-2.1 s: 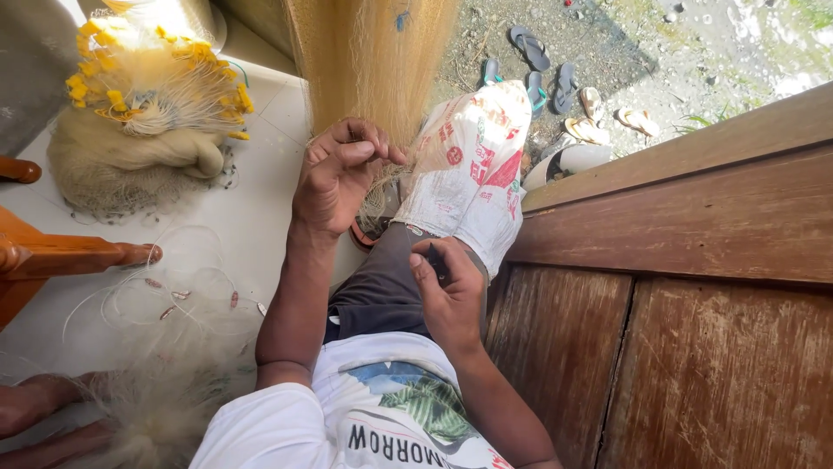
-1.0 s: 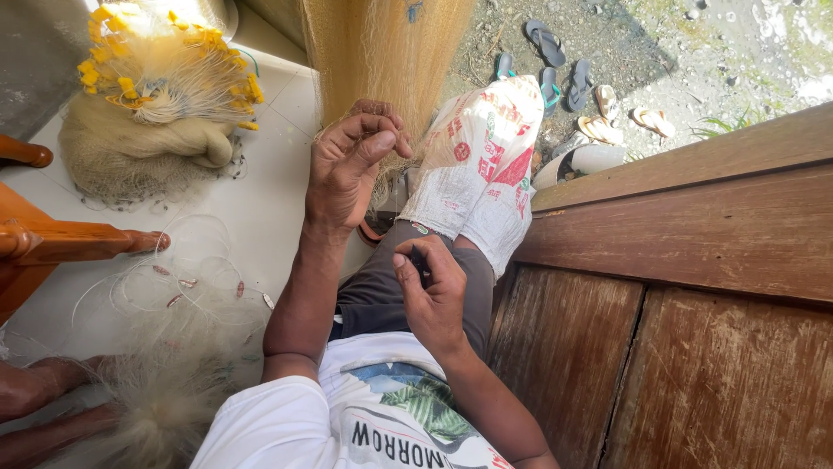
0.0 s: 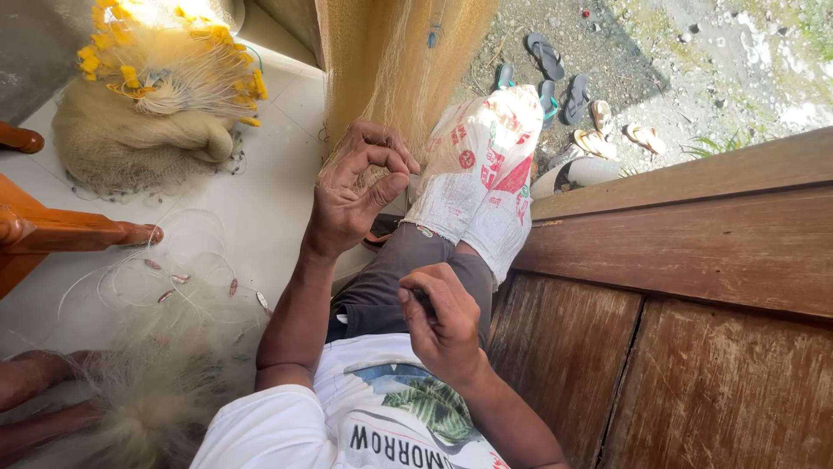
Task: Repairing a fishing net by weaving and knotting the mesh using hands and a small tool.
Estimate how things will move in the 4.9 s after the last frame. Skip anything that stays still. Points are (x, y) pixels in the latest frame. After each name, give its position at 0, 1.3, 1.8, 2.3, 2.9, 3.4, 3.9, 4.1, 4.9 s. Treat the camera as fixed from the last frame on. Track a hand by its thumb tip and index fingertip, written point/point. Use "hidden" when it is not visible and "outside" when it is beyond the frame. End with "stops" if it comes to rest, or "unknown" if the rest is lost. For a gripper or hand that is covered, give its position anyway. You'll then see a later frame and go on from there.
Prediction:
golden fishing net: (394, 76) (373, 75) (382, 73) (373, 73) (377, 75) (369, 75) (367, 77) (369, 78) (378, 79)
black netting needle: (423, 301) (521, 96) hidden hidden (395, 171) (396, 154) (386, 159) (388, 159) (397, 158)
left hand: (407, 180)/(407, 178) (366, 165)/(370, 168) (387, 173)/(385, 168) (377, 165)/(379, 162) (398, 166)/(390, 159) (392, 164)/(384, 158) (380, 159)/(378, 152) (372, 156)/(373, 152) (377, 150)/(381, 150)
right hand: (406, 287)/(398, 283) (489, 111)/(491, 72) (418, 174)/(417, 154) (414, 159)/(412, 142) (399, 156)/(394, 156) (393, 140)/(391, 137) (380, 143)/(376, 140) (393, 133)/(380, 123) (408, 162)/(396, 144)

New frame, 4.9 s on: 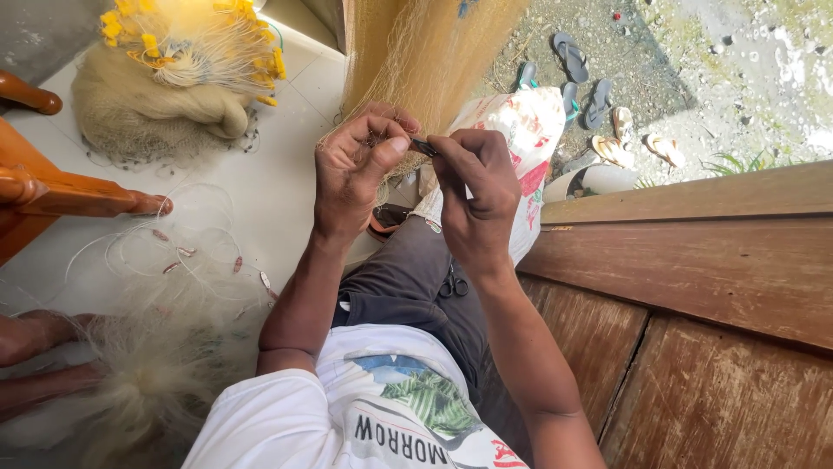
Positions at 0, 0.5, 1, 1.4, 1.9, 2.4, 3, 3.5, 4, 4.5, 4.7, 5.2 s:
golden fishing net: (416, 65) (407, 63) (412, 63) (408, 68) (403, 66) (399, 65) stops
black netting needle: (427, 149) (431, 135) (407, 125) (517, 172) (440, 156) (417, 137) (431, 145) (429, 149) (407, 133) (455, 185) (475, 205) (505, 220)
left hand: (409, 138)/(411, 140) (411, 134)/(410, 131) (404, 130)/(402, 122) (395, 139)/(401, 136) (385, 127)/(391, 125) (391, 134)/(395, 128) (401, 136)/(405, 131) (404, 137)/(404, 133) (419, 143)/(415, 137) (398, 168)/(403, 165) (402, 168)/(408, 162) (400, 164)/(405, 158)
right hand: (437, 153)/(428, 134) (434, 135)/(436, 105) (392, 125)/(388, 98) (507, 192)/(510, 171) (428, 153)/(419, 139) (418, 133)/(413, 123) (422, 136)/(425, 125) (419, 142)/(423, 134) (398, 136)/(404, 107) (523, 219)/(515, 204) (448, 190)/(451, 172) (478, 190)/(474, 185)

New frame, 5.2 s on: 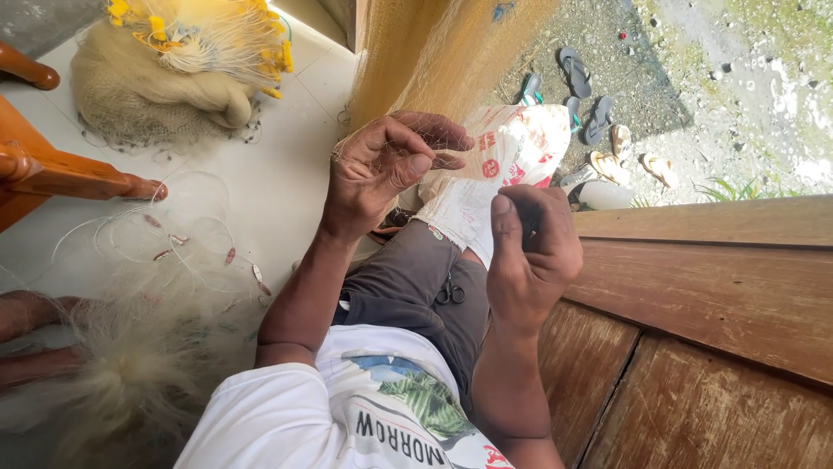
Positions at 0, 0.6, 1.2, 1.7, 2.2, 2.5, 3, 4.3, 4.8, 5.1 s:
golden fishing net: (431, 65) (434, 65) (430, 70) (425, 75) (444, 93) (464, 80) (472, 43) (468, 45) (467, 55) (465, 63)
black netting needle: (527, 224) (498, 249) (479, 274) (463, 289) hidden hidden hidden (444, 294) (452, 304) (456, 302)
left hand: (427, 161)/(431, 156) (419, 148)/(424, 147) (423, 165)/(426, 161) (419, 171)/(417, 167) (446, 184)/(441, 186) (445, 166)/(449, 167) (449, 143)/(460, 144) (436, 174)/(436, 177) (436, 178)/(436, 166) (439, 180)/(440, 171)
right hand: (503, 193)/(498, 187) (474, 228)/(470, 223) (456, 255)/(452, 251) (440, 269)/(435, 263) (413, 279)/(406, 275) (420, 267)/(413, 263) (425, 273)/(420, 266) (421, 274)/(420, 265) (430, 289)/(428, 279) (436, 288)/(430, 273)

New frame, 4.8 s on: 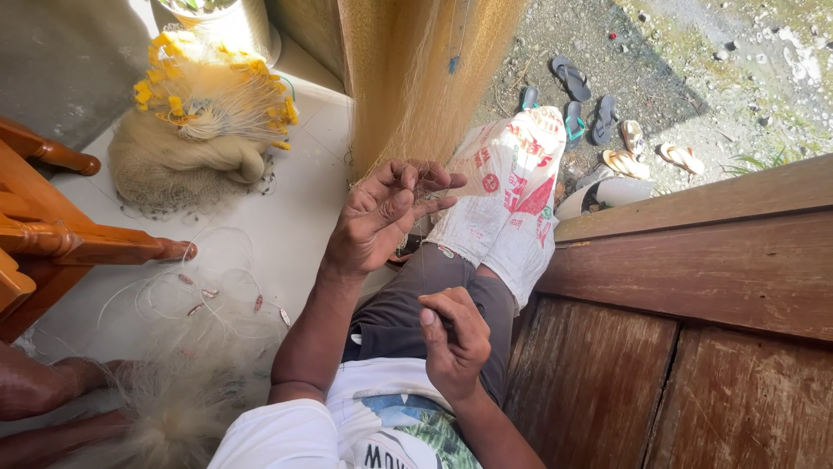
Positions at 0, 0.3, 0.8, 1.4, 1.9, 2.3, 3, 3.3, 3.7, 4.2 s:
golden fishing net: (419, 89) (418, 97) (407, 98) (389, 87) (392, 88) (399, 94) (399, 102) (396, 104) (389, 104) (389, 104)
black netting needle: (446, 324) (451, 321) (531, 256) (476, 223) (429, 194) (422, 197) (421, 200) (420, 201) (410, 199) hidden
left hand: (409, 204)/(408, 193) (413, 206)/(413, 197) (404, 194)/(409, 190) (401, 185)/(406, 181) (418, 203)/(409, 193) (402, 168)/(436, 162) (421, 188)/(431, 184) (411, 191)/(421, 190) (401, 172)/(419, 173) (412, 181)/(420, 177)
right hand: (423, 311)/(420, 302) (430, 310)/(421, 296) (518, 245)/(513, 226) (451, 156)/(431, 169) (446, 179)/(435, 189) (428, 187)/(426, 183) (428, 191)/(424, 180) (430, 186)/(414, 179) (419, 181)/(413, 193) (419, 181)/(416, 197)

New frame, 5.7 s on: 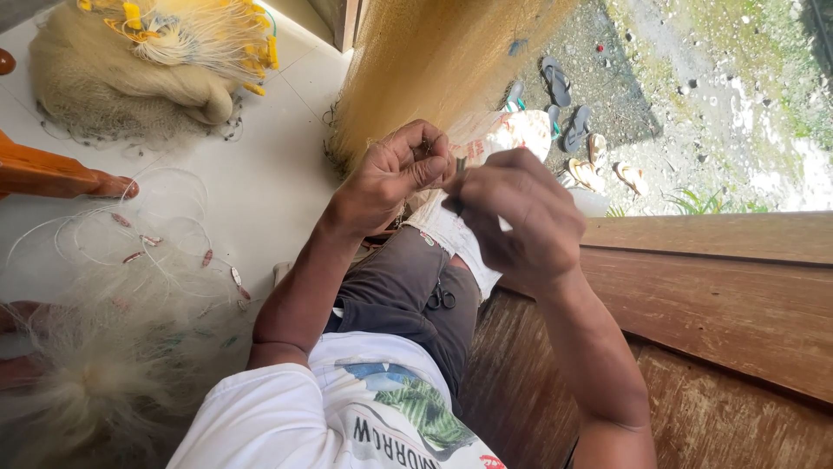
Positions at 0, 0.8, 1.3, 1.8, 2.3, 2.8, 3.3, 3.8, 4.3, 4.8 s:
black netting needle: (458, 180) (441, 204) (445, 203) (501, 192) (474, 190) (462, 195) (481, 194) hidden hidden hidden
left hand: (454, 162)/(454, 162) (436, 163)/(435, 165) (435, 162)/(433, 159) (431, 157)/(431, 155) (424, 141)/(427, 135) (450, 152)/(463, 148) (461, 163)/(457, 161) (436, 164)/(435, 165) (442, 171)/(437, 160) (438, 161)/(433, 155)
right hand: (450, 205)/(449, 191) (409, 238)/(407, 256) (417, 245)/(427, 259) (457, 229)/(448, 239) (433, 220)/(418, 223) (430, 224)/(408, 226) (442, 217)/(423, 208) (503, 255)/(495, 241) (447, 212)/(431, 218) (455, 244)/(432, 214)

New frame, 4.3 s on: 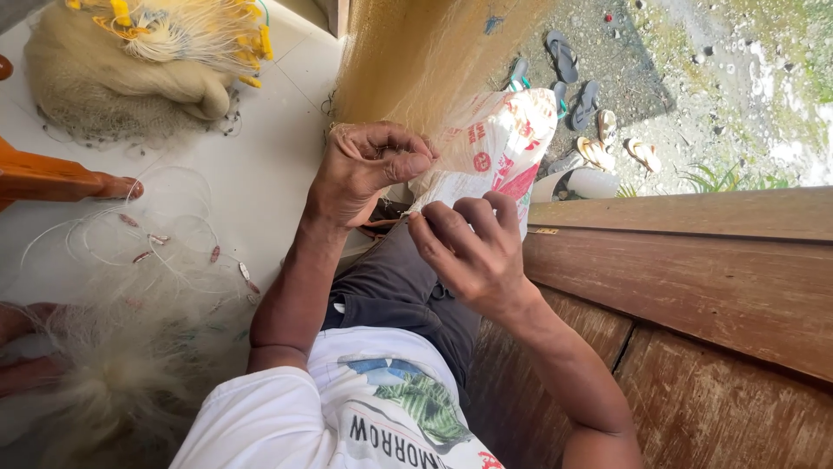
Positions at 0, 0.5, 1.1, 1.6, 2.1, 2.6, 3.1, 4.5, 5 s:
golden fishing net: (427, 68) (422, 68) (430, 71) (421, 72) (423, 75) (422, 72) (422, 77) (418, 82) (424, 90)
black netting needle: hidden hidden hidden hidden (427, 167) (426, 176) (424, 187) (520, 236) (515, 253)
left hand: (426, 165)/(422, 154) (420, 156)/(416, 149) (415, 155)/(415, 157) (426, 162)/(420, 157) (421, 154)/(419, 151) (416, 143)/(419, 146) (423, 143)/(421, 140) (427, 159)/(431, 163) (431, 174)/(432, 183)
right hand: (427, 211)/(413, 217) (439, 243)/(415, 213) (413, 253)/(404, 237) (447, 177)/(457, 156) (430, 178)/(451, 155) (439, 220)/(433, 206) (419, 236)/(407, 228) (488, 223)/(484, 228) (493, 246)/(489, 242)

